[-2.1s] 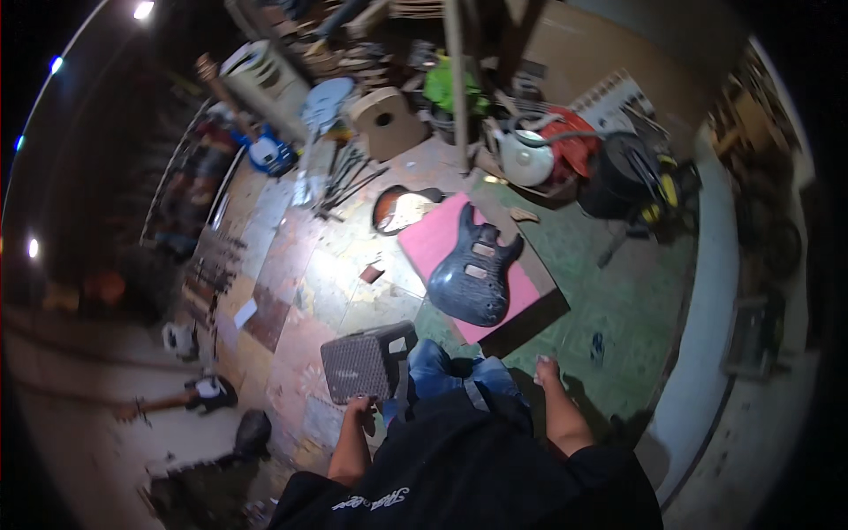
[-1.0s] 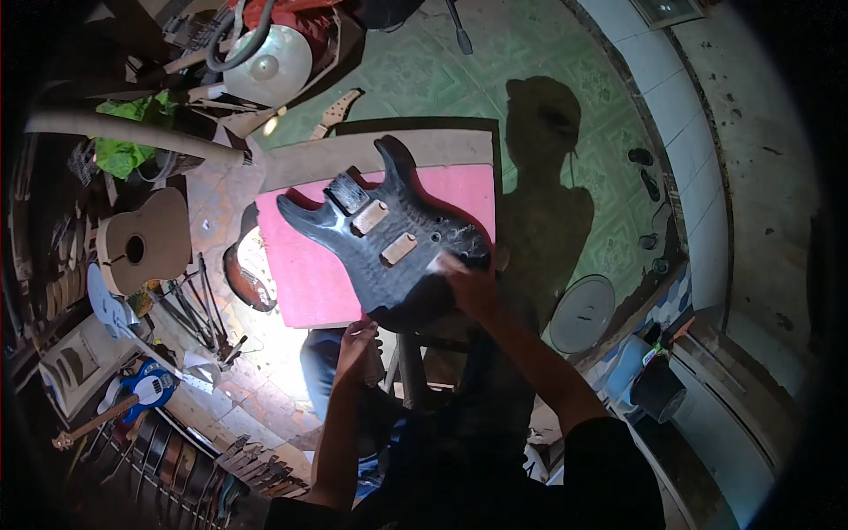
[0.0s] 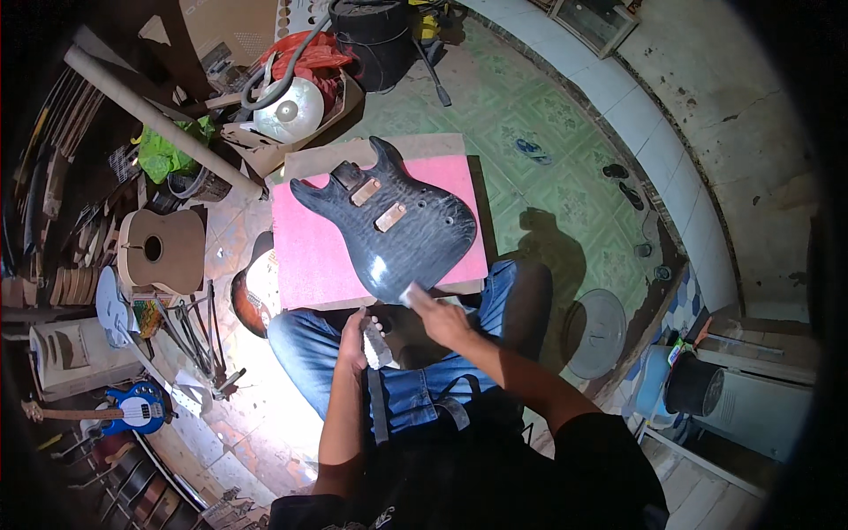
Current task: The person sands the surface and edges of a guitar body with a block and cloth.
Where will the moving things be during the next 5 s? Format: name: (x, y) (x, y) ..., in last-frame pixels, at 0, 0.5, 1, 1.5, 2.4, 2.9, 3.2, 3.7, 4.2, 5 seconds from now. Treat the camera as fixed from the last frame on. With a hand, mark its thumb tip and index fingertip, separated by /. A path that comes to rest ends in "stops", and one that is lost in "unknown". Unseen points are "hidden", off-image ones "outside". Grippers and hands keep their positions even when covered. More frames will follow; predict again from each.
small grey sandpaper piece: (415, 295) (465, 246) (470, 232) (455, 240) (446, 238) (483, 222) (468, 276) (419, 299) (409, 327) (422, 296)
white sanding block: (378, 348) (380, 349) (382, 347) (382, 348) (384, 347) (390, 335) (358, 320) (392, 344) (404, 356) (389, 331)
left hand: (361, 307)/(369, 313) (379, 306)/(383, 311) (378, 306)/(382, 311) (376, 310)/(380, 314) (381, 309)/(382, 315) (386, 300)/(388, 292) (341, 290)/(341, 277) (378, 315)/(378, 308) (408, 326)/(408, 315) (374, 299)/(376, 303)
right hand: (431, 312)/(414, 290) (475, 269)/(466, 250) (478, 256)/(466, 234) (467, 257)/(450, 239) (459, 251)/(444, 235) (477, 230)/(482, 208) (460, 283)/(464, 272) (435, 307)/(429, 297) (418, 330)/(419, 321) (441, 309)/(422, 299)

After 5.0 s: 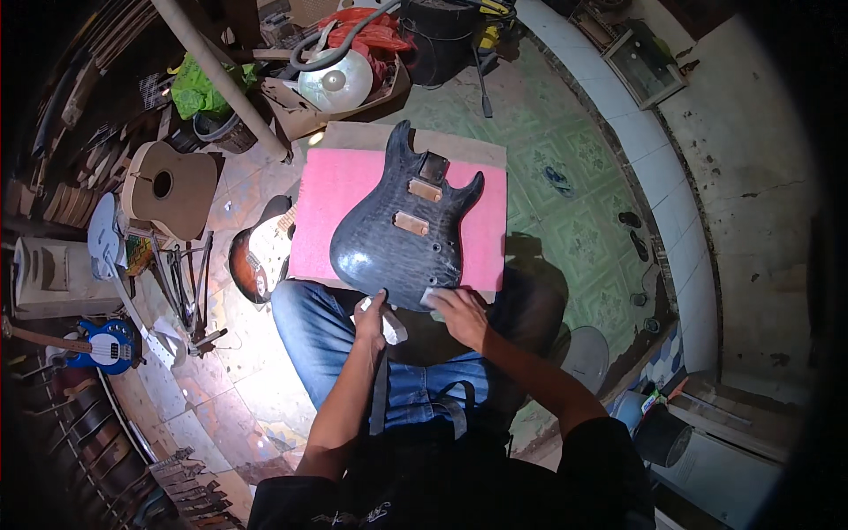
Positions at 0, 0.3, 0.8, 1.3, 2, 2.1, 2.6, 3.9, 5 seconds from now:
dark grey electric guitar body: (409, 227) (404, 224) (407, 220) (389, 223) (389, 222) (395, 222) (399, 220) (391, 224) (388, 225)
small grey sandpaper piece: (433, 297) (431, 289) (451, 252) (423, 290) (439, 234) (449, 225) (466, 224) (432, 244) (434, 225)
left hand: (382, 291)/(382, 295) (358, 282)/(358, 286) (387, 290)/(384, 295) (353, 288)/(356, 290) (354, 287)/(355, 293) (358, 286)/(360, 291) (360, 285)/(363, 291) (356, 288)/(357, 296) (352, 289)/(354, 296)
right hand: (449, 313)/(432, 300) (446, 305)/(431, 289) (457, 274)/(448, 264) (438, 302)/(419, 297) (447, 252)/(435, 238) (459, 248)/(449, 233) (475, 246)/(467, 229) (445, 264)/(425, 241) (449, 245)/(430, 225)

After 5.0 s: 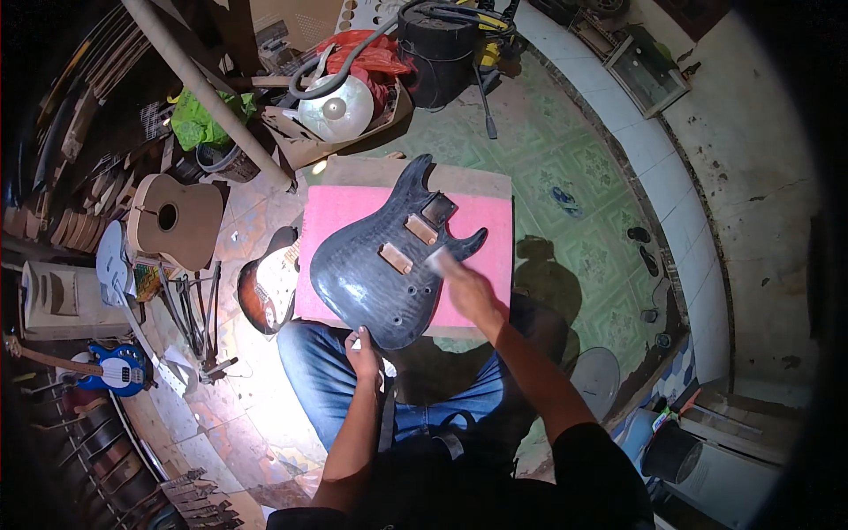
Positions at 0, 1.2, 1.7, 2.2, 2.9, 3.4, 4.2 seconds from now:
small grey sandpaper piece: (440, 261) (415, 262) (413, 256) (418, 268) (429, 345) (417, 359) (420, 344)
white sanding block: (387, 368) (391, 367) (391, 366) (391, 367) (400, 374) (416, 387) (429, 371)
left hand: (360, 325)/(362, 331) (365, 326)/(364, 330) (365, 327)/(365, 332) (367, 326)/(367, 332) (380, 344)/(405, 346) (392, 354)/(409, 336) (416, 351)/(407, 335)
right hand: (455, 281)/(436, 262) (429, 288)/(407, 273) (429, 275)/(409, 258) (430, 272)/(412, 261) (445, 349)/(435, 340) (421, 359)/(432, 338) (433, 343)/(423, 337)

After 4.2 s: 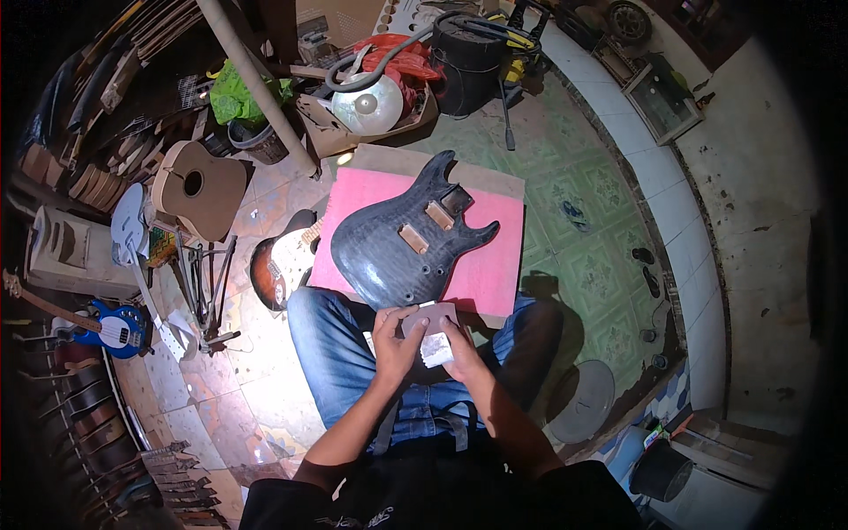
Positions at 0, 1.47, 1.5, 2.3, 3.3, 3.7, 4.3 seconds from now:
dark grey electric guitar body: (411, 240) (413, 247) (410, 248) hidden (421, 262) stops
small grey sandpaper piece: (428, 318) (481, 255) (479, 260) hidden hidden hidden hidden
white sanding block: (435, 346) (494, 273) (490, 280) (453, 239) (458, 236) (460, 232) (439, 263)
left hand: (424, 324)/(417, 307) (371, 268)/(344, 262) (365, 266)/(336, 259) unknown
right hand: (441, 319)/(432, 314) (481, 256)/(485, 249) (476, 262)/(479, 257) (453, 249)/(454, 236) (455, 250)/(460, 231) (455, 243)/(461, 225) (444, 279)/(439, 264)

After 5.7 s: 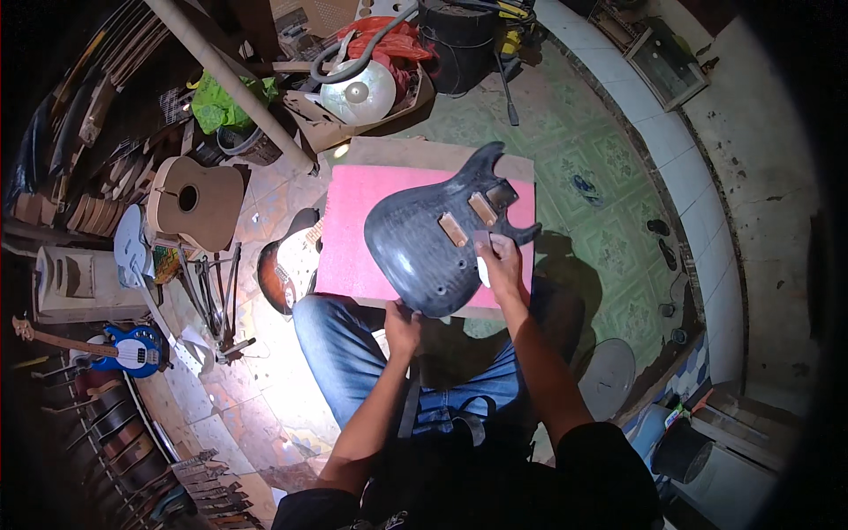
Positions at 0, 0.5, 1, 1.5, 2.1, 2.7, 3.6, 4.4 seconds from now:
white sanding block: (484, 270) (476, 264) (442, 306) (445, 289) (427, 305) (440, 288) (435, 304) (423, 292)
right hand: (478, 244)/(487, 236) (471, 276)/(480, 259) (445, 323)/(442, 307) (447, 308)/(443, 292) (430, 325)/(427, 306) (438, 304)/(441, 288) (438, 320)/(434, 305) (432, 306)/(427, 292)

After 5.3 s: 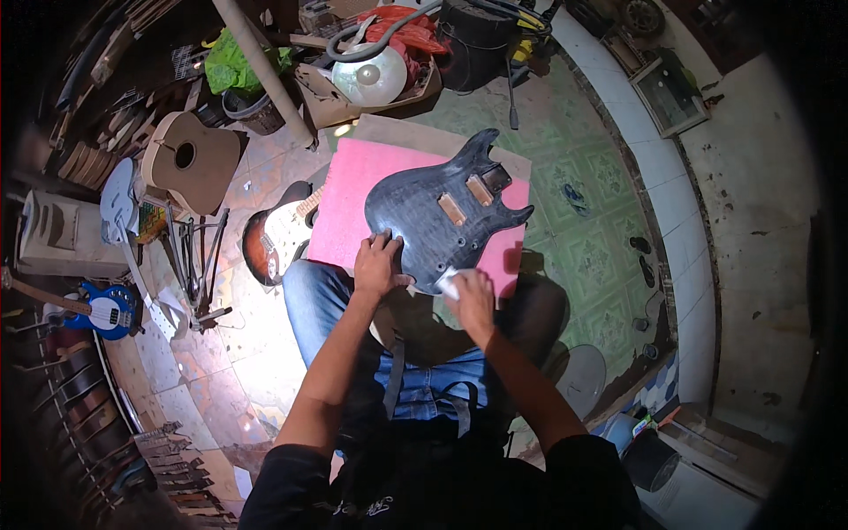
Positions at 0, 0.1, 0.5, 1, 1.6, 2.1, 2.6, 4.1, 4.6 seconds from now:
white sanding block: (448, 282) (467, 270) (469, 271) (455, 286) (466, 281) (469, 277) (490, 253) (474, 258) (451, 275)
left hand: (408, 284)/(400, 238) (408, 285)/(400, 239) (406, 284)/(399, 238) (404, 284)/(396, 240) (405, 282)/(399, 239) (405, 282)/(398, 239) (404, 283)/(396, 238) (145, 515)/(161, 488) unknown
right hand: (449, 298)/(452, 280) (461, 281)/(470, 267) (463, 284)/(471, 269) (455, 301)/(458, 283) (465, 296)/(470, 278) (467, 293)/(471, 276) (485, 267)/(494, 248) (463, 276)/(474, 260) (453, 287)/(458, 269)

